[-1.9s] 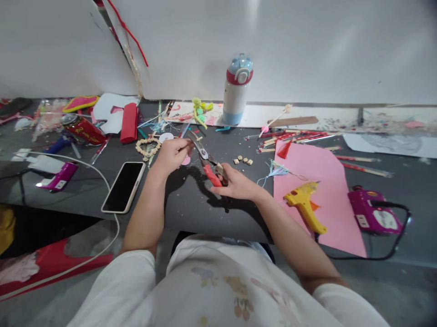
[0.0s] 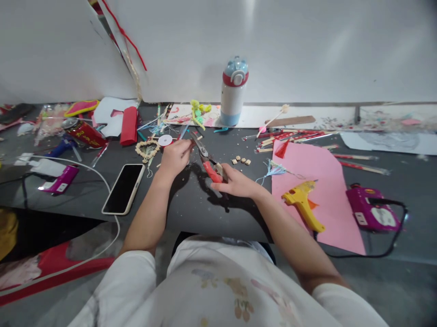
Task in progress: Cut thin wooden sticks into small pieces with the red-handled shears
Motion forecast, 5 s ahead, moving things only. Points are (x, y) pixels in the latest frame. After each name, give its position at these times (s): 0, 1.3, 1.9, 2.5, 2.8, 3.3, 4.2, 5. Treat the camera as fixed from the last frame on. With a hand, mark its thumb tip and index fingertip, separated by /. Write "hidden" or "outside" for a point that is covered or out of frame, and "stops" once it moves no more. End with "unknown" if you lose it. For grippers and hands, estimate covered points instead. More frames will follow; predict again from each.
left hand: (192, 147)/(193, 154) (189, 148)/(188, 159) (188, 146)/(190, 152) (189, 147)/(186, 157) (189, 147)/(185, 158) (191, 146)/(193, 143) (191, 145)/(189, 156) (189, 146)/(188, 156)

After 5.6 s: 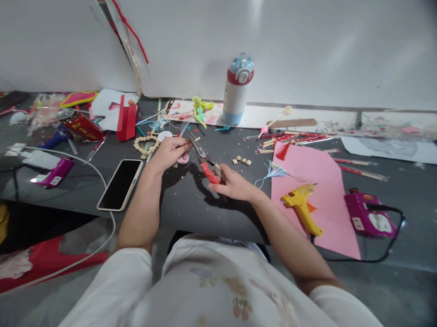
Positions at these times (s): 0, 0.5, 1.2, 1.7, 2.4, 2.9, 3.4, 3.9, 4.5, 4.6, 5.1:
left hand: (192, 146)/(185, 158) (191, 149)/(184, 156) (192, 146)/(191, 153) (192, 148)/(191, 155) (192, 149)/(190, 155) (193, 147)/(197, 146) (194, 146)/(193, 157) (194, 145)/(193, 154) (192, 148)/(192, 157) stops

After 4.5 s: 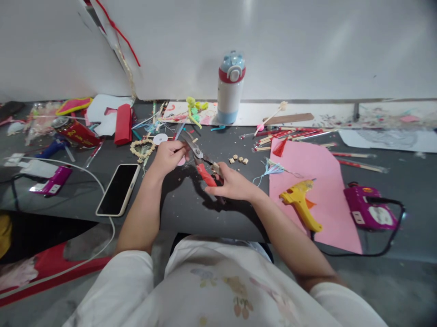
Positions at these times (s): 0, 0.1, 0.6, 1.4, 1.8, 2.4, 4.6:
left hand: (187, 149)/(187, 159) (185, 150)/(187, 160) (186, 150)/(186, 160) (188, 153)/(188, 159) (187, 154)/(187, 160) (190, 149)/(189, 157) (191, 148)/(194, 142)
right hand: (206, 190)/(217, 176) (205, 191)/(216, 176) (207, 188)/(218, 178) (205, 194)/(215, 175) (207, 191)/(218, 178) (205, 185)/(216, 178) (208, 179)/(214, 175)

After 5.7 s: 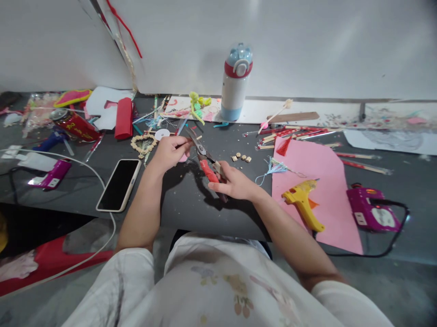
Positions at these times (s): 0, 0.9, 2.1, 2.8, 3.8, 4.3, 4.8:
red-handled shears: (206, 159) (204, 161) (210, 151) (212, 150) (209, 154) (209, 154) (217, 148)
thin wooden stick: (187, 143) (187, 144) (187, 133) (188, 132) (188, 139) (188, 141) (191, 129)
left hand: (191, 144)/(188, 155) (188, 148)/(190, 156) (219, 155)/(219, 155) (205, 146)/(212, 145) (192, 141)/(196, 142) (194, 141)/(194, 148) (205, 147)/(203, 149)
right hand: (208, 186)/(218, 176) (206, 188)/(216, 175) (209, 172)/(206, 154) (211, 168)/(213, 162) (210, 183)/(218, 167) (210, 182)/(219, 170) (214, 164)/(217, 167)

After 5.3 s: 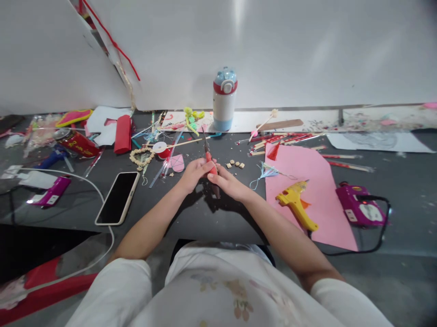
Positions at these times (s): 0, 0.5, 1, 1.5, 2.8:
thin wooden stick: (186, 143) (186, 143) (185, 147) (180, 154) (181, 152)
left hand: (213, 163)/(216, 165) (212, 161)/(216, 167) (190, 151)/(190, 145) (185, 153)/(189, 149) (182, 154)/(190, 148)
right hand: (208, 174)/(205, 169) (207, 173)/(205, 172) (206, 182)/(214, 175) (205, 190)/(211, 177) (207, 185)/(209, 179)

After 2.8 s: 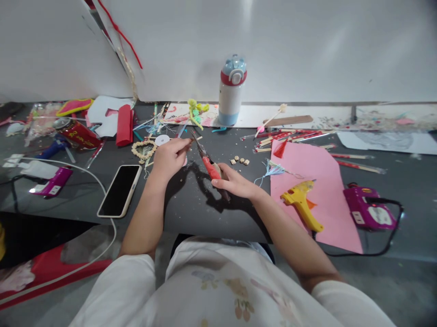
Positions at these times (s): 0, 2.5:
left hand: (186, 148)/(194, 142) (194, 145)/(195, 138)

